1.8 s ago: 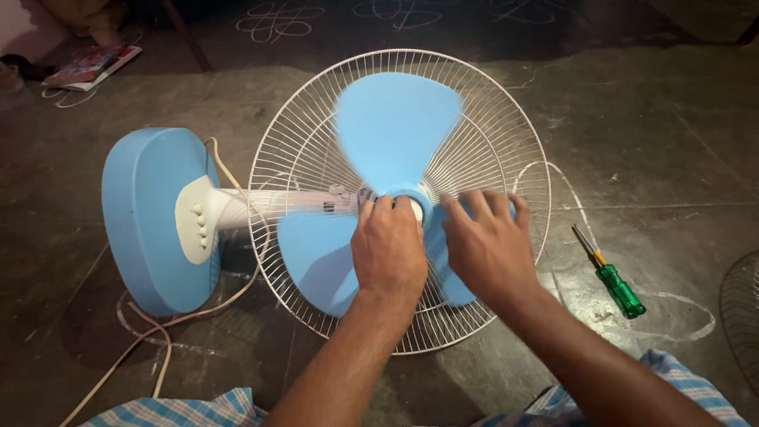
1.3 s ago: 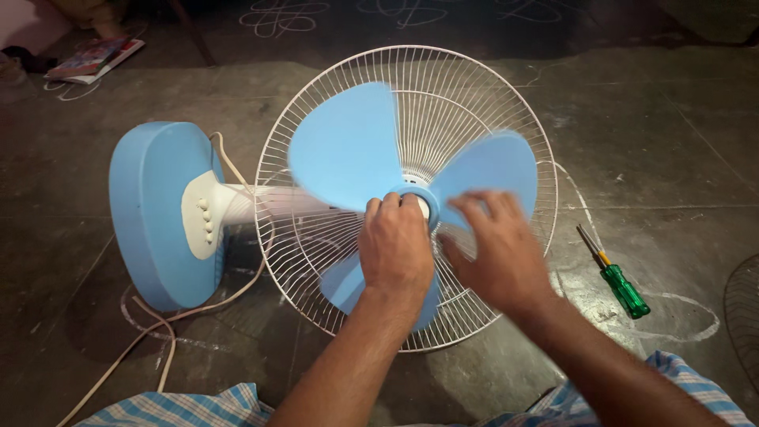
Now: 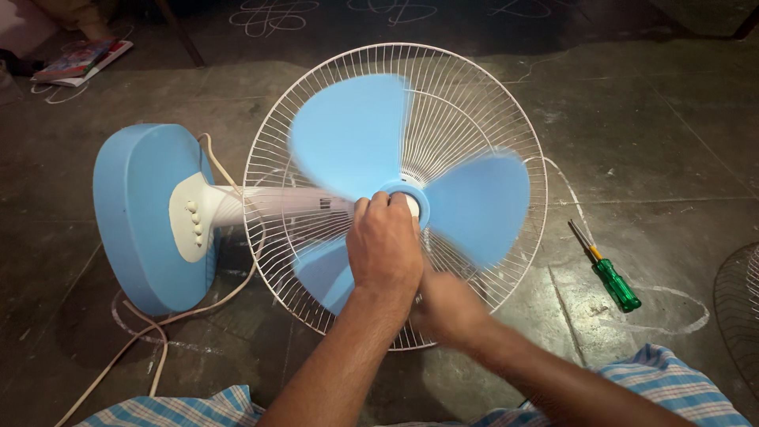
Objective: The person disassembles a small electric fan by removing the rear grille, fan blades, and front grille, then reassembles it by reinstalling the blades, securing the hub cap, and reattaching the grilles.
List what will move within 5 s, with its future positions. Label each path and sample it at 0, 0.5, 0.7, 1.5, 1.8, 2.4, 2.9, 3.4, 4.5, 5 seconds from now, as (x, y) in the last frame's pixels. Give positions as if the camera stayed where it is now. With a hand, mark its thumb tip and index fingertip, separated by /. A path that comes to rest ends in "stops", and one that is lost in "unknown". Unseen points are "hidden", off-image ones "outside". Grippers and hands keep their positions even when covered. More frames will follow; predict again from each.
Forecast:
white round hub cap: (407, 208) (406, 206) (407, 207) (407, 206) (408, 208) (408, 204) (403, 193) stops
left hand: (415, 220)/(402, 213) (415, 221)/(402, 211) (414, 221)/(402, 212) (416, 220)/(402, 211) (416, 220)/(404, 209) (414, 222)/(405, 203) (400, 214)/(396, 191) (399, 209)/(397, 184) (408, 205)/(402, 201) (410, 207)/(402, 200)
right hand: (407, 307)/(412, 280) (438, 238)/(456, 183) (432, 244)/(451, 174) (395, 286)/(398, 256) (449, 220)/(452, 196) (425, 228)/(422, 185) (418, 209)/(403, 189) (410, 207)/(421, 198) (417, 197)/(413, 183) (420, 202)/(418, 188)

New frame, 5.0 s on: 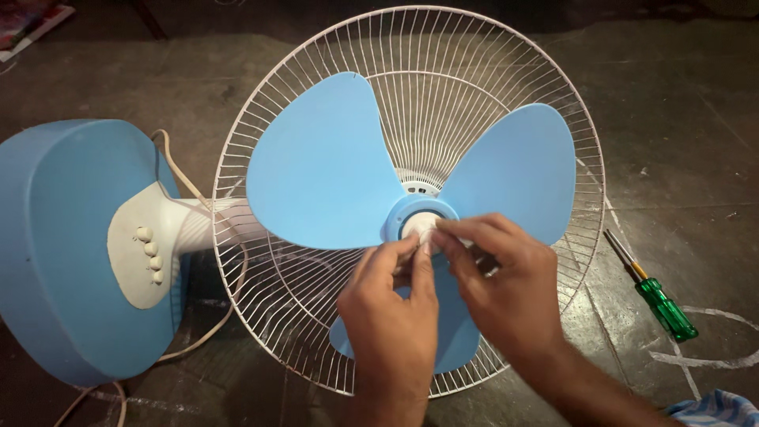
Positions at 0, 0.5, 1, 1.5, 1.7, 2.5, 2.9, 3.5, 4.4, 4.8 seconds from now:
left hand: (427, 250)/(417, 239) (427, 241)/(424, 217) (424, 248)/(411, 243) (424, 251)/(412, 234) (430, 250)/(417, 247) (426, 251)/(415, 256) (428, 239)/(418, 215) (418, 243)/(402, 237) (428, 241)/(416, 227) (427, 243)/(412, 251)
right hand: (442, 243)/(438, 223) (437, 256)/(442, 244) (439, 238)/(437, 223) (438, 254)/(436, 228) (441, 238)/(437, 222) (439, 234)/(440, 214) (438, 261)/(441, 237) (446, 248)/(450, 229) (439, 262)/(445, 240) (443, 241)/(440, 216)

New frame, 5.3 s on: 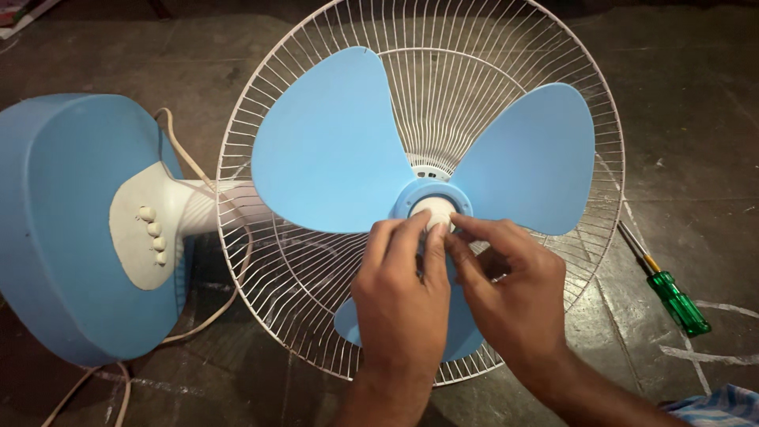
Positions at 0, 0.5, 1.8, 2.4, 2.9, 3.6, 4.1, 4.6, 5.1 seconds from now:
left hand: (438, 229)/(426, 217) (429, 227)/(418, 213) (428, 224)/(419, 210) (434, 227)/(420, 212) (434, 227)/(420, 211) (436, 232)/(423, 217) (439, 235)/(423, 237) (432, 227)/(418, 209) (439, 227)/(428, 202)
right hand: (450, 244)/(454, 213) (443, 244)/(452, 217) (444, 244)/(455, 223) (446, 239)/(447, 215) (446, 237)/(449, 213) (452, 245)/(441, 204) (439, 239)/(430, 196) (437, 240)/(441, 186) (434, 247)/(450, 194)

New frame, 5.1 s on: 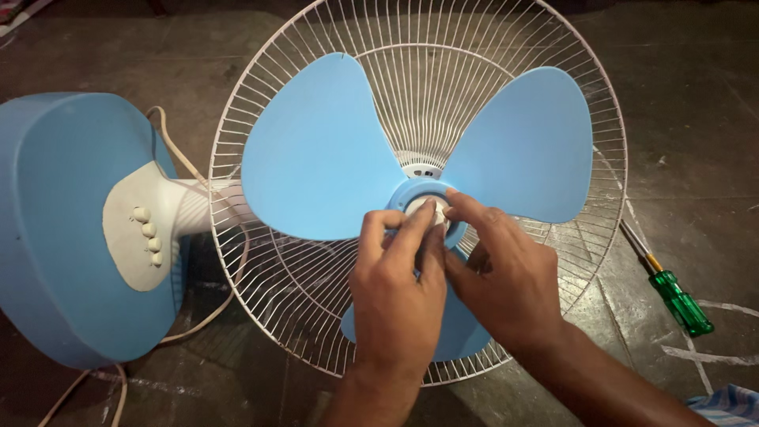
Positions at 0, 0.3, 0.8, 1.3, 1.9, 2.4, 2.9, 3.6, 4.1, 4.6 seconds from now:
left hand: (440, 227)/(428, 201) (434, 226)/(419, 204) (435, 224)/(420, 208) (444, 228)/(420, 208) (424, 223)/(429, 197) (434, 240)/(424, 216) (434, 237)/(434, 201) (442, 238)/(427, 200) (440, 241)/(425, 200) (450, 229)/(429, 202)
right hand: (435, 247)/(451, 193) (436, 238)/(443, 198) (444, 249)/(453, 199) (441, 253)/(449, 196) (427, 240)/(462, 186) (437, 240)/(439, 196) (471, 235)/(484, 173) (450, 236)/(460, 168) (475, 236)/(444, 160) (484, 197)/(449, 174)

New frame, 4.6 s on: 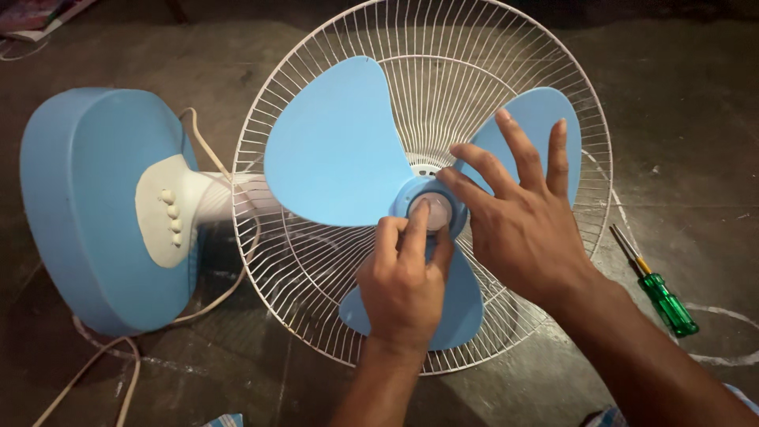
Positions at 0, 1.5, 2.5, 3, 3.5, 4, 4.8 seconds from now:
blue three-blade fan propeller: (428, 187) (416, 191) (401, 194) (407, 194) (406, 196) (411, 208) (426, 208)
white round hub cap: (429, 212) (417, 215) (404, 223) (415, 218) (412, 222) (408, 230) (408, 230)
left hand: (444, 229)/(425, 203) (409, 227)/(396, 215) (414, 209)/(402, 250) (416, 231)/(383, 222) (431, 222)/(390, 233) (283, 294)/(260, 299) (302, 228)/(311, 217)
right hand: (477, 201)/(446, 179) (451, 241)/(465, 207) (442, 277)/(441, 240) (454, 251)/(448, 234) (440, 301)/(457, 294) (475, 280)/(490, 265) (462, 236)/(456, 233)

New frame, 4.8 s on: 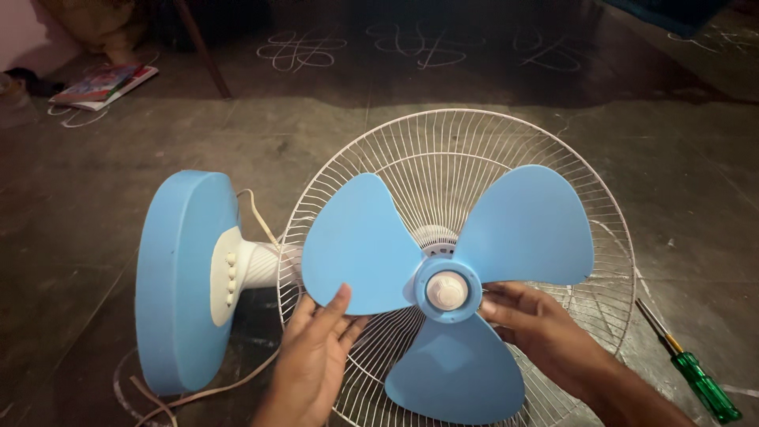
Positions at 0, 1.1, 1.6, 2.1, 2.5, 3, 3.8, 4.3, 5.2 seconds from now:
blue and white table fan with wire grille: (390, 266) (390, 266) (376, 282) (369, 266) (365, 270) (353, 261) (413, 187) (428, 209) (427, 239)
blue three-blade fan propeller: (448, 272) (434, 274) (434, 274) (434, 274) (424, 247) (408, 222) (415, 129) (430, 172) (436, 208)
white round hub cap: (447, 291) (447, 291) (447, 291) (447, 291) (423, 272) (407, 254) (412, 161) (428, 199) (436, 239)
left hand: (339, 290)/(343, 278) (336, 324)/(290, 328) (245, 291)/(247, 254) (252, 250)/(253, 237) (214, 253)/(133, 159) (158, 256)/(77, 275) (272, 300)/(260, 324) (377, 368)/(343, 336) (368, 366)/(335, 316)
right hand: (482, 298)/(474, 293) (537, 279)/(524, 280) (587, 310)/(645, 302) (575, 317)/(564, 300) (599, 282)/(584, 258) (629, 214)/(609, 201) outside outside (668, 65)/outside

